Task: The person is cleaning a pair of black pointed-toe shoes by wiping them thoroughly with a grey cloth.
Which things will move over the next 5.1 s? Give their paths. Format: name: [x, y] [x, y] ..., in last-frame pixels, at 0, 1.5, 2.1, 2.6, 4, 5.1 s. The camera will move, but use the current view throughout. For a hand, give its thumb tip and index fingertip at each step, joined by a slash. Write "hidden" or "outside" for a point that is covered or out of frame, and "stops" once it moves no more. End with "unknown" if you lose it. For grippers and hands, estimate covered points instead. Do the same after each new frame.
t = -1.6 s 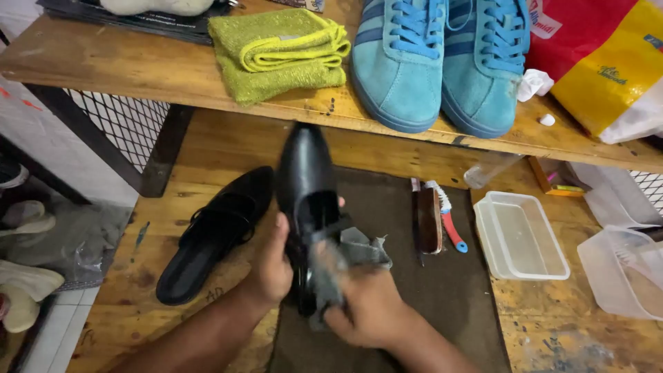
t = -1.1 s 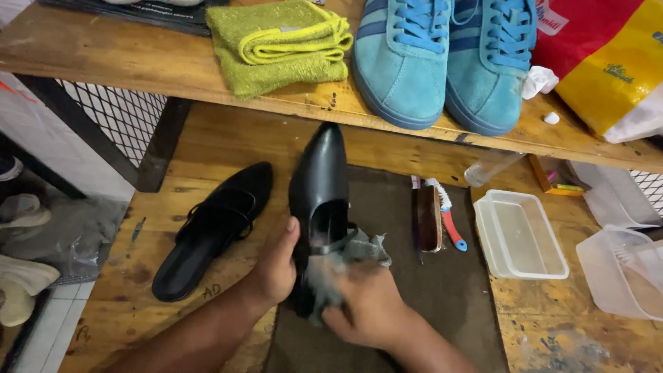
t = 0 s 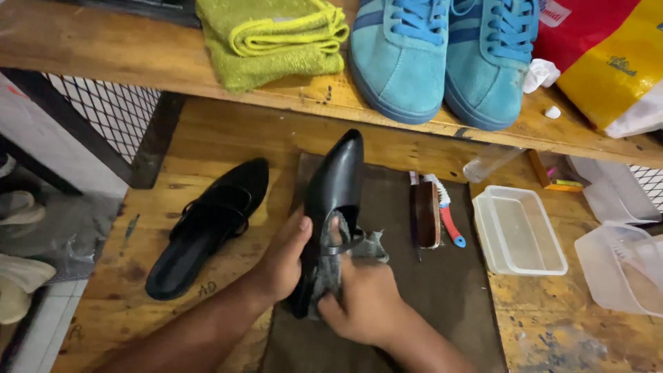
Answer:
black pointed-toe shoe: [329, 210] [304, 204] [313, 200] [284, 196] [343, 222] [322, 259]
grey cloth: [342, 259] [338, 263] [358, 266] [326, 271] [329, 258] [359, 248]
left hand: [309, 222]/[335, 206] [274, 197]/[308, 171] [313, 211]/[300, 185] [283, 184]/[271, 169] [337, 262]/[339, 211] [323, 227]/[341, 218]
right hand: [329, 296]/[329, 245] [330, 310]/[309, 244] [359, 275]/[359, 255] [321, 322]/[307, 293] [325, 287]/[336, 287] [365, 235]/[366, 208]

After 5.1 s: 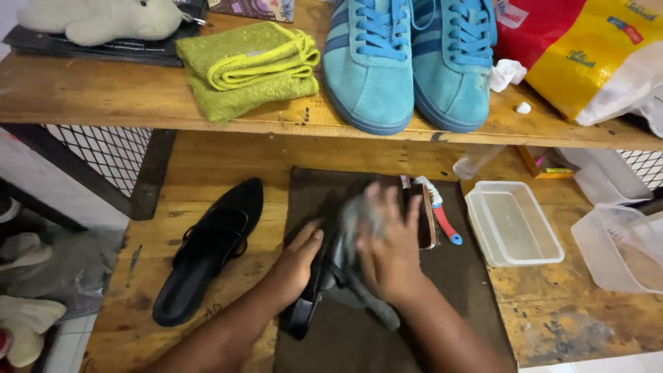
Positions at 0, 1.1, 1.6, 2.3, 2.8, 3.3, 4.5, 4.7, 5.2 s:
black pointed-toe shoe: [319, 267] [342, 256] [342, 256] [355, 263] [325, 292] [340, 280] [361, 281] [336, 281] [371, 272]
grey cloth: [352, 254] [375, 252] [388, 257] [401, 251] [363, 255] [372, 253] [406, 270] [391, 278] [425, 270]
left hand: [316, 236]/[334, 226] [333, 250]/[343, 229] [331, 260]/[340, 232] [355, 275]/[361, 227] [343, 261]/[344, 226] [351, 263]/[349, 222] [341, 267]/[374, 303] [331, 253]/[365, 279] [350, 279]/[366, 273]
right hand: [357, 241]/[355, 215] [375, 232]/[378, 217] [396, 239]/[404, 209] [376, 228]/[396, 180] [349, 257]/[370, 207] [353, 253]/[373, 197] [421, 188]/[420, 178] [339, 322]/[400, 215] [433, 226]/[444, 200]

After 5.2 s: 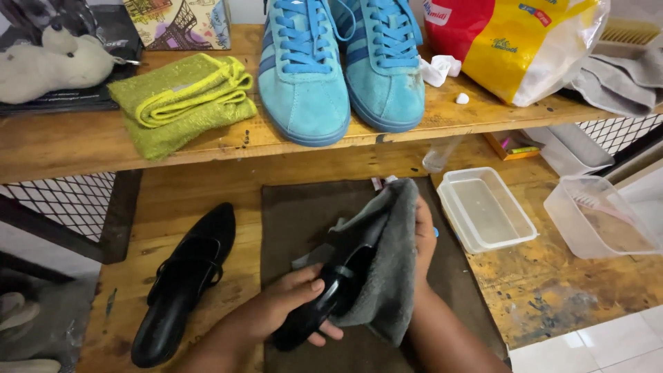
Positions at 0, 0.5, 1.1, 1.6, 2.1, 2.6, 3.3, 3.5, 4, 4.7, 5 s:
black pointed-toe shoe: [340, 275] [334, 270] [324, 242] [335, 258] [316, 262] [309, 244] [313, 235] [326, 244] [329, 281] [353, 219] [357, 216]
grey cloth: [390, 264] [379, 274] [342, 283] [359, 278] [338, 288] [352, 290] [381, 258] [395, 240] [370, 236] [332, 252] [314, 245]
left hand: [318, 286]/[338, 277] [300, 263]/[333, 296] [313, 285]/[316, 267] [303, 270]/[335, 319] [296, 264]/[327, 298] [278, 260]/[315, 276] [278, 253]/[310, 285] [288, 260]/[314, 297] [308, 278]/[308, 309] [296, 295]/[302, 303] [291, 301]/[291, 310]
right hand: [390, 220]/[397, 194] [364, 239]/[381, 200] [323, 240]/[347, 200] [384, 179]/[353, 205] [331, 260]/[325, 219] [354, 247]/[354, 219] [429, 227]/[429, 205] [418, 247]/[440, 224] [361, 237]/[351, 210] [330, 281]/[315, 267] [324, 295]/[308, 286]

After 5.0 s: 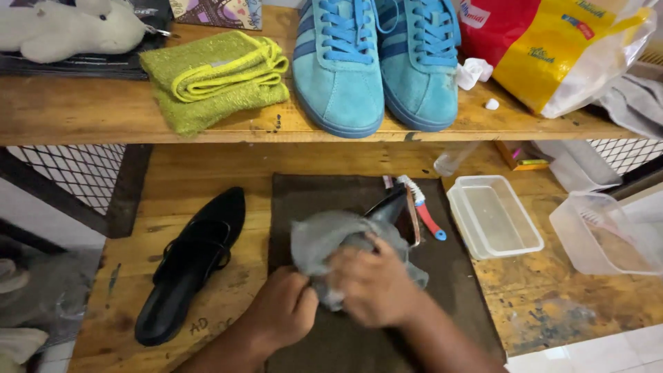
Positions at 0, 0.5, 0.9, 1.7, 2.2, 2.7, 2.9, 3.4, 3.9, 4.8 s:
black pointed-toe shoe: [381, 216] [340, 269] [346, 255] [347, 265] [343, 253] [335, 251] [351, 254] [337, 250] [328, 251] [330, 251]
grey cloth: [337, 240] [374, 238] [371, 235] [401, 230] [385, 240] [370, 251] [400, 230] [367, 243] [365, 246] [378, 235]
left hand: [310, 294]/[309, 303] [315, 290]/[336, 290] [311, 285]/[336, 294] [311, 286]/[337, 300] [306, 274]/[337, 300] [303, 274]/[328, 294] [314, 282]/[343, 301] [304, 280]/[324, 283] [297, 271]/[332, 292] [297, 269]/[334, 289]
right hand: [343, 292]/[329, 281] [381, 231]/[374, 198] [357, 264]/[342, 237] [410, 218]/[421, 178] [386, 253]/[391, 220] [358, 289]/[343, 264] [405, 229]/[419, 188] [357, 281]/[350, 246] [359, 273]/[347, 244] [384, 229]/[384, 192]

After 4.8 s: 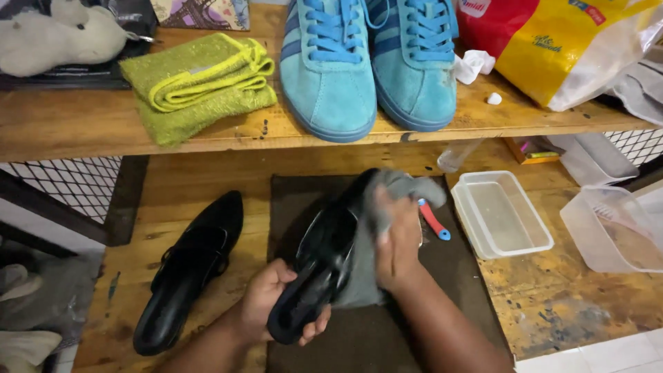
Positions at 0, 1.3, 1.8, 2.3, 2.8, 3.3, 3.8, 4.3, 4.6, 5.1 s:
black pointed-toe shoe: [325, 254] [317, 289] [319, 237] [313, 232] [306, 251] [314, 212] [302, 222] [317, 236] [331, 242] [339, 251]
grey cloth: [373, 238] [372, 235] [408, 237] [389, 251] [342, 225] [313, 264] [320, 294] [374, 251] [355, 244] [372, 233]
left hand: [291, 273]/[329, 293] [295, 285]/[321, 316] [285, 270]/[315, 272] [291, 264]/[294, 263] [296, 269]/[312, 268] [279, 251]/[298, 257] [283, 247]/[310, 242] [293, 267]/[312, 271] [315, 284]/[326, 282] [319, 290]/[320, 281]
right hand: [379, 233]/[379, 194] [356, 276]/[343, 244] [468, 209]/[456, 194] [425, 248]/[432, 214] [334, 256]/[335, 212] [299, 324]/[274, 302] [287, 365]/[269, 361] [399, 267]/[403, 221] [362, 273]/[355, 228] [381, 231]/[389, 188]

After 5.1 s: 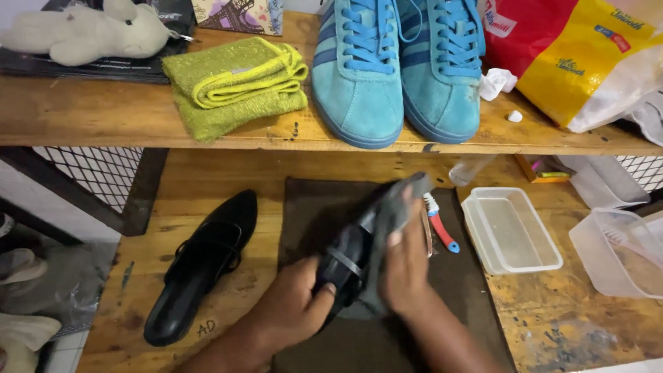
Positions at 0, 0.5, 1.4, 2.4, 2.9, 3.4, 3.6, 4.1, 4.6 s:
black pointed-toe shoe: [350, 254] [359, 259] [334, 243] [453, 240] [525, 290] [492, 275] [435, 237] [386, 247] [343, 254]
grey cloth: [385, 238] [406, 234] [376, 259] [458, 303] [496, 309] [537, 316] [456, 292] [415, 260] [365, 256]
left hand: [329, 291]/[330, 282] [325, 295]/[327, 289] [309, 275]/[318, 273] [422, 264]/[408, 261] [486, 324]/[494, 305] [454, 302]/[460, 289] [399, 271]/[411, 250] [335, 277]/[357, 253] [320, 272]/[325, 254]
right hand: [395, 236]/[405, 195] [424, 214]/[444, 175] [392, 248]/[397, 220] [502, 292]/[507, 272] unknown

